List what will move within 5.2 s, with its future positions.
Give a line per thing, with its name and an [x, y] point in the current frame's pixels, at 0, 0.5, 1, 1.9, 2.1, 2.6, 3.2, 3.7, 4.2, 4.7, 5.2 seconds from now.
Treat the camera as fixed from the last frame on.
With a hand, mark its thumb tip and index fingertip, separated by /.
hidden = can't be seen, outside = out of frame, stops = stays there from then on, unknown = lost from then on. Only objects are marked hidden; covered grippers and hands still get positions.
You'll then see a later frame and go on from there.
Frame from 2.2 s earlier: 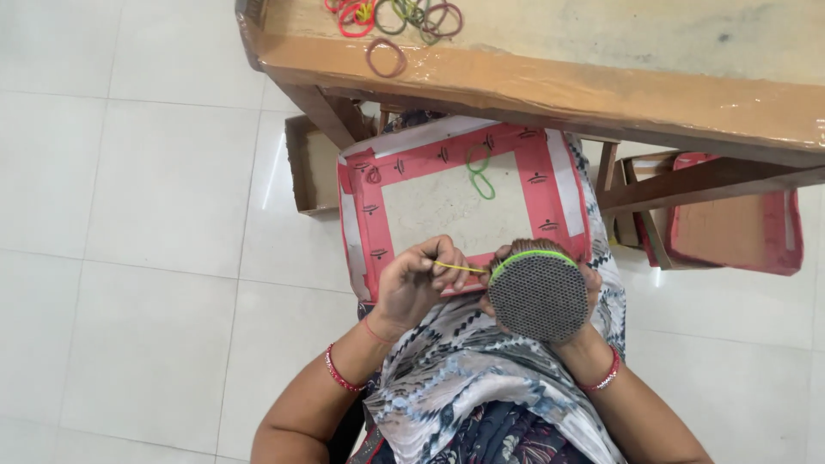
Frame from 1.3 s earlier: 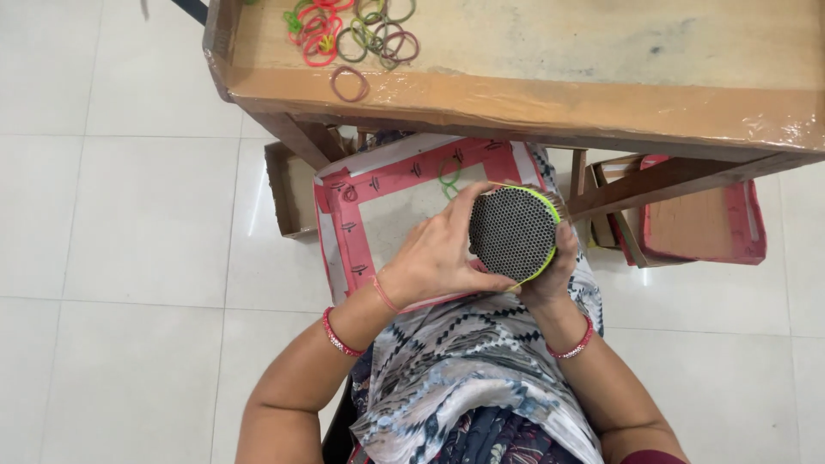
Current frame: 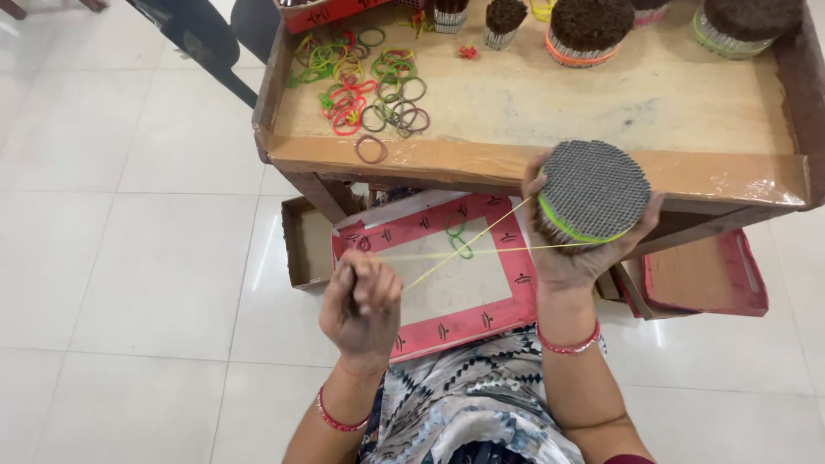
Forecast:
large bundle of brush tips with neon green band: [592, 193] [542, 234] [512, 253] [542, 244] [588, 124] [556, 68] [544, 85] [561, 122] [531, 238] [534, 253] [522, 264]
yellow rubber band: [470, 247] [464, 244] [477, 264] hidden hidden hidden hidden hidden hidden hidden hidden
yellow rubber band: hidden hidden hidden hidden hidden hidden hidden [426, 9] [463, 209] [463, 234] [534, 310]
left hand: [346, 283]/[367, 286] [495, 308]/[445, 188] [508, 314]/[471, 203] [457, 219]/[465, 241] [449, 250]/[448, 254] [447, 259]/[443, 258] [409, 46]/[408, 39] [426, 10]/outside [437, 204]/[446, 195] [473, 263]/[451, 192] [520, 313]/[502, 208]
right hand: [666, 197]/[600, 151] [596, 258]/[567, 175] [482, 312]/[522, 220] [580, 289]/[538, 191] [586, 172]/[583, 75] [533, 116]/[551, 30] [518, 120]/[538, 51] [605, 108]/[549, 75] [602, 223]/[508, 187] [596, 244]/[521, 210] [557, 267]/[515, 242]

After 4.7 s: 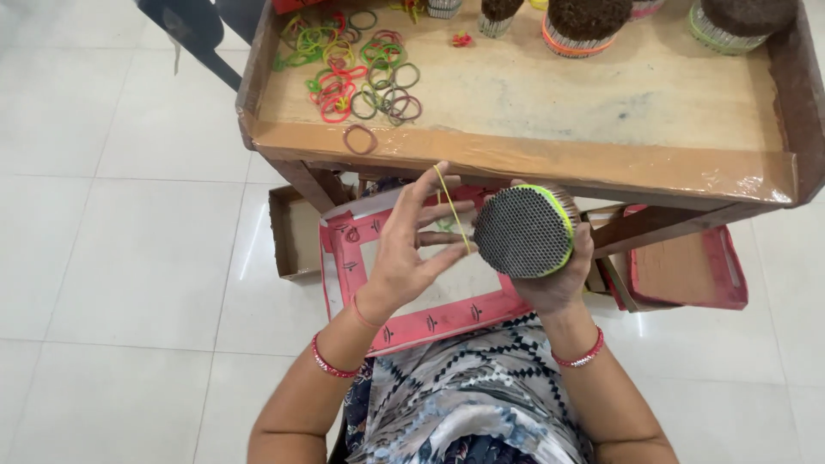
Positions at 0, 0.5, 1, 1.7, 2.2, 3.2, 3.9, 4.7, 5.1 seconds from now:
large bundle of brush tips with neon green band: [526, 231] [513, 242] [531, 227] [616, 185] [542, 219] [491, 263] [591, 64] [545, 82] [536, 69]
yellow rubber band: [454, 210] [525, 289] [536, 279] [465, 241] [462, 226] [477, 233] hidden hidden hidden
left hand: [464, 241]/[442, 165] [511, 292]/[495, 183] [523, 314]/[522, 286] [333, 265]/[348, 264] [503, 307]/[458, 175] [489, 256]/[478, 207] [460, 239]/[457, 242] [508, 123]/[498, 56] [474, 86]/[462, 34]
right hand: [591, 222]/[513, 186] [549, 245]/[506, 219] [600, 231]/[550, 201] [711, 198]/[636, 149] [568, 261]/[577, 159] [481, 310]/[484, 228] [558, 136]/[582, 7] [540, 136]/[580, 48] [508, 113]/[548, 5]

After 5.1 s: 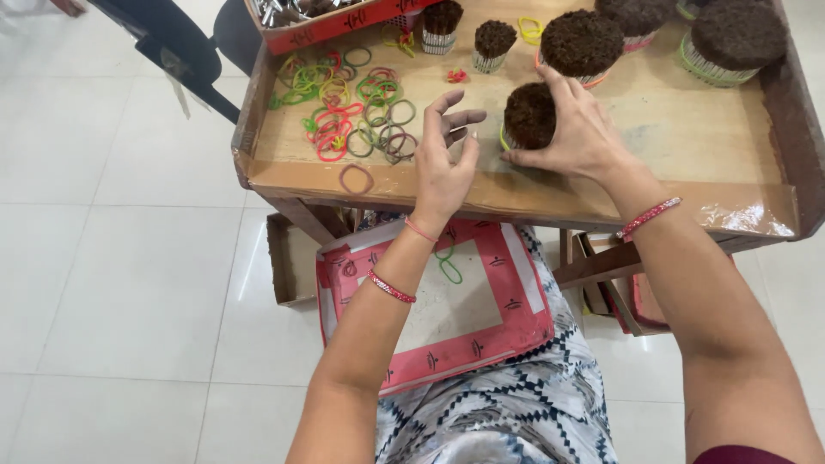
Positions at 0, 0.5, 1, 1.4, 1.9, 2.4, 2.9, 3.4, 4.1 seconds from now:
large bundle of brush tips with neon green band: [535, 120] [544, 96] [529, 131] [527, 236] [505, 269] [506, 284] [495, 292] [557, 108] [680, 104]
left hand: [475, 139]/[462, 91] [468, 133]/[455, 100] [464, 134]/[452, 105] [532, 299]/[494, 180] [508, 325]/[473, 219] [493, 340]/[472, 234] [478, 337]/[468, 246] [460, 294]/[444, 248] [478, 164]/[480, 141]
right hand: [508, 161]/[545, 61] [512, 136]/[561, 37] [509, 169]/[534, 92] [608, 219]/[530, 192] [567, 249]/[504, 229] [563, 254]/[489, 243] [544, 253]/[471, 252] [519, 140]/[570, 54] [603, 123]/[656, 52]

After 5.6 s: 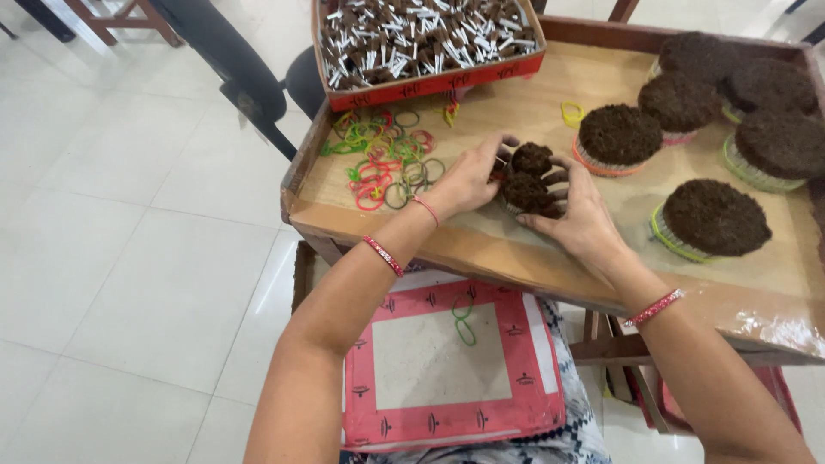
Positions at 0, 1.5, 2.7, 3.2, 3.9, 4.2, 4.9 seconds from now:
small bundle of brush tips: [525, 193] [527, 213] [505, 211] stops
small bundle of brush tips: [530, 160] [525, 183] [509, 179] stops
yellow rubber band: hidden hidden hidden hidden hidden [483, 302] [516, 154]
left hand: [498, 179]/[514, 142] [502, 229]/[513, 145] [405, 208]/[410, 195] [385, 160]/[394, 153] [404, 178]/[407, 167] [460, 303]/[465, 282] [457, 185]/[485, 143]
right hand: [520, 223]/[551, 162] [516, 239]/[533, 164] [530, 240]/[571, 179] [540, 234]/[579, 185] [552, 242]/[579, 217] [505, 311]/[511, 288] [565, 238]/[563, 167]

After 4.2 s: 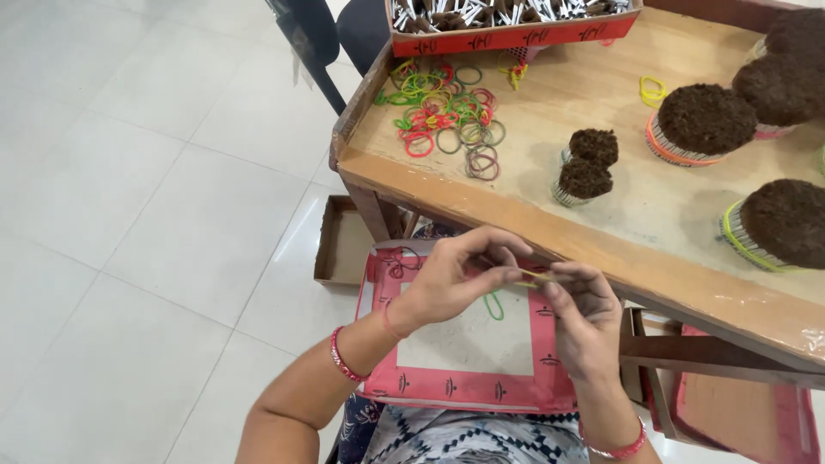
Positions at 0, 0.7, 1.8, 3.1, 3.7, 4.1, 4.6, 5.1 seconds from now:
small bundle of brush tips: [583, 183] [583, 183] [572, 160] [575, 161] [582, 175] [590, 289] [535, 342] [532, 329]
small bundle of brush tips: [592, 148] [592, 148] [584, 130] hidden hidden hidden hidden hidden
yellow rubber band: [532, 278] [594, 122] [542, 132] hidden hidden hidden hidden hidden
left hand: [513, 276]/[521, 255] [520, 150]/[561, 106] [541, 138]/[548, 127] [547, 194]/[546, 109] [525, 190]/[548, 116] [542, 293]/[561, 266] [508, 354]/[554, 341] [497, 375]/[506, 367]
right hand: [550, 291]/[559, 268] [631, 221]/[646, 141] [588, 177]/[586, 142] [564, 205]/[571, 136] [553, 216]/[565, 142] [572, 305]/[564, 261] [530, 352]/[519, 319] [552, 323]/[516, 306]

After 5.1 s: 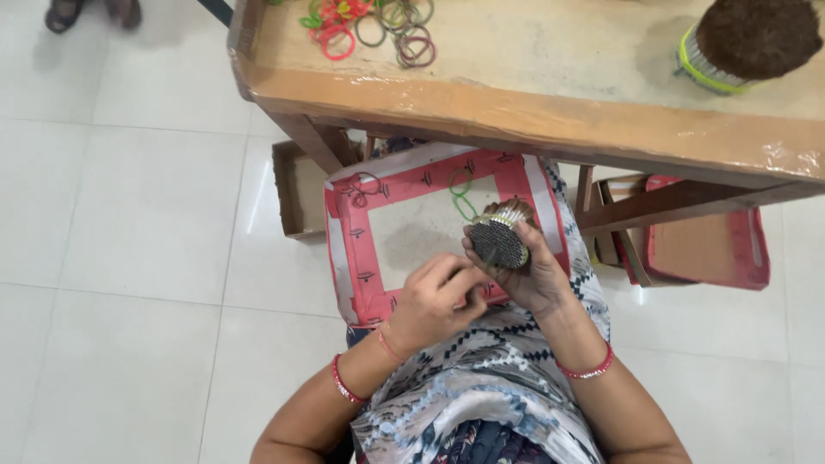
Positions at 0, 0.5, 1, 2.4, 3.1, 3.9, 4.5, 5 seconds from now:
small bundle of brush tips: [500, 236] [509, 226] [627, 73] [533, 55] [549, 109] [546, 137] [555, 27] [562, 36]
dark green rubber band: hidden [502, 259] [420, 107] [400, 101] stops
left hand: [475, 291]/[482, 280] [485, 311]/[488, 301] [391, 122]/[390, 91] [480, 85]/outside [535, 146]/[606, 105] [506, 193]/[521, 181] [435, 34]/outside outside
right hand: [521, 225]/[483, 218] [541, 207]/[491, 207] [577, 91]/[627, 44] [513, 105]/[524, 11] [562, 105]/[532, 112] [602, 114]/[530, 100] [519, 67]/outside [541, 87]/[594, 21]

